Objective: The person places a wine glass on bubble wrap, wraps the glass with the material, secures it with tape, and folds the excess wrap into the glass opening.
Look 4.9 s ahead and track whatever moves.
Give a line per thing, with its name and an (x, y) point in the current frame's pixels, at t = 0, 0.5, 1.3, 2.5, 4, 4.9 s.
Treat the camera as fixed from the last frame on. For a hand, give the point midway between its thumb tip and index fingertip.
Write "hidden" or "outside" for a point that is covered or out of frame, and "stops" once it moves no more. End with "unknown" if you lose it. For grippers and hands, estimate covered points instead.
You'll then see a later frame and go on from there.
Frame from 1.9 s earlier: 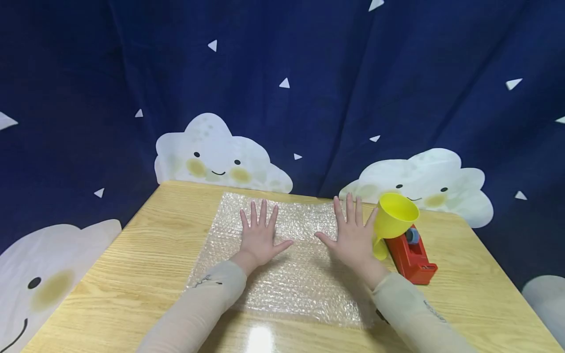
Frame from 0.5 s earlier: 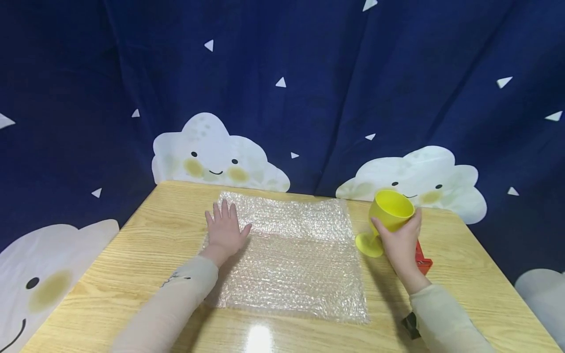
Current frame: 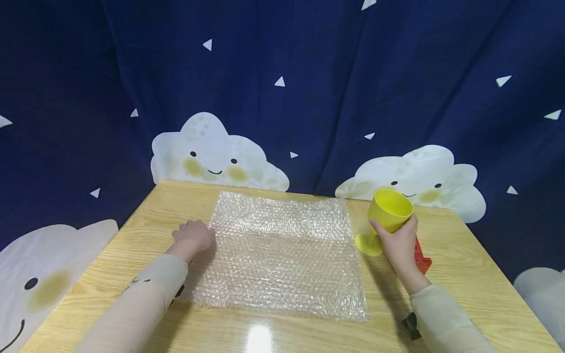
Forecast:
yellow plastic wine glass: (387, 215) (387, 215) (380, 204) (246, 232) (235, 238) (246, 239)
clear bubble wrap sheet: (281, 255) (281, 255) (279, 254) (287, 248) (291, 241) (290, 252)
left hand: (208, 232) (206, 239) (206, 237) (211, 233) (220, 229) (236, 221)
right hand: (392, 214) (393, 214) (385, 202) (254, 221) (249, 221) (263, 226)

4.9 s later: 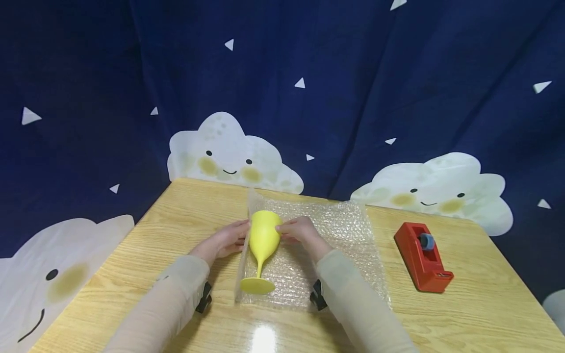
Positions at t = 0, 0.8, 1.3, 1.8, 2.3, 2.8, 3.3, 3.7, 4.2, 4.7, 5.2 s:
yellow plastic wine glass: (263, 242) (273, 244) (279, 243) (281, 243) (283, 244) (287, 244) (287, 244) (286, 244) (288, 245) stops
left hand: (252, 223) (264, 229) (272, 228) (279, 227) (282, 227) (279, 221) (280, 221) (281, 222) (290, 228) (288, 227) (285, 223)
right hand: (281, 229) (289, 226) (293, 224) (294, 224) (296, 224) (298, 227) (297, 230) (299, 232) (303, 232) (309, 233) (310, 229)

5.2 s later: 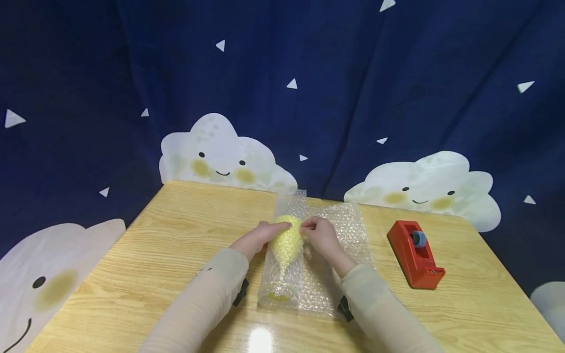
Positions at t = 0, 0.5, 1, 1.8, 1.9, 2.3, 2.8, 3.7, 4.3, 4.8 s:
yellow plastic wine glass: (286, 246) (287, 247) (287, 247) (291, 247) (291, 247) (294, 248) (293, 248) (300, 249) (303, 249) (306, 249)
clear bubble wrap sheet: (301, 256) (301, 256) (301, 256) (303, 257) (303, 257) (303, 257) (303, 257) (308, 257) (311, 257) (312, 257)
left hand: (279, 224) (279, 224) (279, 223) (288, 230) (289, 230) (283, 225) (289, 223) (293, 234) (299, 236) (301, 236)
right hand: (304, 229) (305, 234) (305, 235) (313, 234) (313, 234) (307, 235) (301, 235) (309, 237) (317, 238) (317, 240)

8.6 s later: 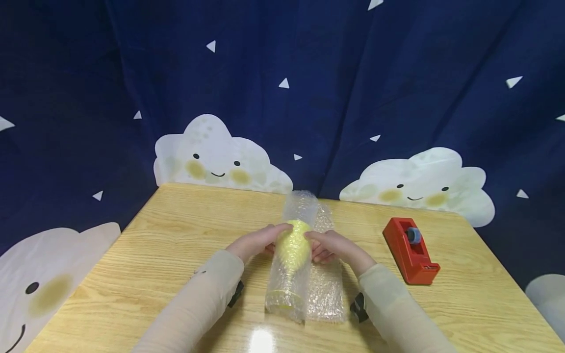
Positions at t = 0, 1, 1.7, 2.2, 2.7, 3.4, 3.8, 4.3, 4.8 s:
yellow plastic wine glass: (293, 251) (297, 252) (297, 250) (298, 248) (300, 249) (302, 248) (305, 249) stops
clear bubble wrap sheet: (298, 258) (301, 258) (301, 256) (302, 255) (303, 255) (304, 255) (306, 255) stops
left hand: (289, 232) (297, 237) (297, 236) (293, 235) (296, 236) (295, 235) (296, 237) stops
right hand: (310, 244) (312, 242) (314, 238) (313, 236) (316, 233) (311, 238) (316, 238) (316, 236) (313, 244)

